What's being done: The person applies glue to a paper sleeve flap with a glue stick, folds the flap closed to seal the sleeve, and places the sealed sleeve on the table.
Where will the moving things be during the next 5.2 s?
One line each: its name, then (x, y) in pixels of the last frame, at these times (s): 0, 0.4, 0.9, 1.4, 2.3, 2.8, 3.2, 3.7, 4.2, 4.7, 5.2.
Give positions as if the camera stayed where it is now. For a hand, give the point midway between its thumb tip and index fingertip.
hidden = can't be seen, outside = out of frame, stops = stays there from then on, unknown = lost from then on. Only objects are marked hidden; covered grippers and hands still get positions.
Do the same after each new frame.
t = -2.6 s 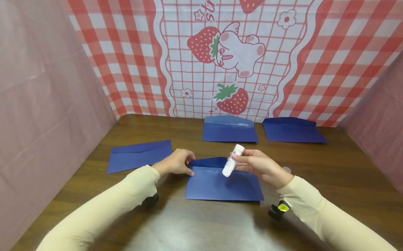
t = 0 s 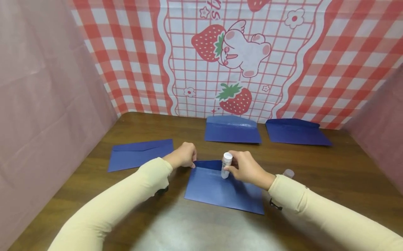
white glue stick: (226, 165) (247, 169) (247, 164) (202, 163) (230, 165) (253, 167) (257, 167) (228, 160) (201, 162) (204, 163) (210, 165)
right hand: (228, 165) (247, 168) (246, 163) (204, 162) (231, 164) (254, 166) (258, 163) (231, 157) (202, 159) (204, 162) (210, 165)

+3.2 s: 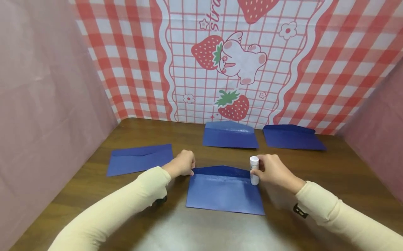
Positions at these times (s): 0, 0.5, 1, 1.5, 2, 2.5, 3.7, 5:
white glue stick: (254, 171) (227, 164) (200, 165) (203, 167) (209, 169) (222, 170) (259, 159) (240, 178)
left hand: (196, 171) (194, 171) (195, 171) (194, 170) (195, 172) (193, 169) (208, 168) (225, 181)
right hand: (255, 167) (229, 161) (202, 163) (203, 166) (209, 169) (223, 168) (260, 156) (241, 173)

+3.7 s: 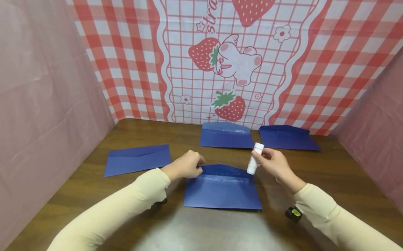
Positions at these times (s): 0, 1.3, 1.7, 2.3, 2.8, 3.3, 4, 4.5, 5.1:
white glue stick: (255, 158) (236, 177) (237, 170) (227, 178) (238, 179) (243, 182) (232, 180) (236, 178) (246, 180)
blue paper envelope: (223, 188) (223, 194) stops
left hand: (205, 167) (222, 180) (221, 182) (210, 178) (204, 182) (217, 185) (222, 184) (208, 185) (206, 182)
right hand: (256, 155) (237, 173) (236, 167) (227, 175) (236, 175) (241, 179) (231, 177) (234, 174) (243, 176)

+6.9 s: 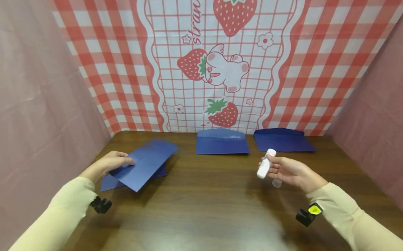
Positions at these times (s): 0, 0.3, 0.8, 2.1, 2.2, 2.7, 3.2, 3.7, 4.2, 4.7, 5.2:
white glue stick: (266, 163) (261, 163) (259, 165) (257, 164) (257, 165) (252, 165) (248, 167) (232, 167) (218, 171) (208, 170) (194, 177)
blue paper envelope: (145, 165) (131, 165) stops
blue paper envelope: (222, 142) (222, 142) (222, 142) (219, 147) (218, 150) (220, 174) (220, 199) (220, 201) stops
left hand: (138, 160) (124, 164) (127, 171) (210, 158) (209, 162) (206, 188) (203, 216) (194, 186) (193, 179) (191, 182) (190, 184)
right hand: (266, 155) (261, 156) (259, 157) (260, 158) (259, 158) (254, 158) (251, 159) (233, 162) (217, 166) (207, 167) (193, 177)

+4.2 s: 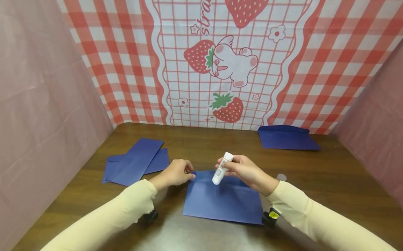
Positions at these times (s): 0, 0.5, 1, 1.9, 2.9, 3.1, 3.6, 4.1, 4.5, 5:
white glue stick: (223, 168) (213, 166) (198, 173) (198, 172) (231, 175) (241, 176) (256, 178) (230, 164) (196, 173) (199, 174)
right hand: (223, 162) (212, 164) (197, 173) (199, 171) (232, 174) (241, 175) (255, 176) (230, 165) (197, 171) (200, 173)

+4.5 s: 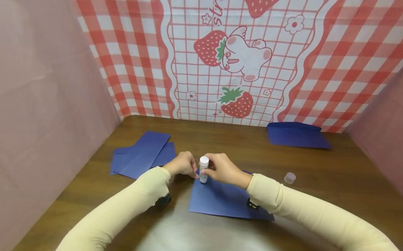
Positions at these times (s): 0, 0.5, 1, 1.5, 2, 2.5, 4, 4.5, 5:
white glue stick: (204, 169) (207, 171) (236, 173) (259, 176) (248, 165) (204, 170) (249, 172) (266, 171) (266, 152)
left hand: (199, 175) (200, 175) (200, 175) (201, 175) (200, 175) (200, 175) (201, 175) (199, 174) (205, 167)
right hand: (205, 168) (209, 170) (236, 172) (259, 175) (247, 165) (206, 170) (249, 171) (266, 168) (266, 146)

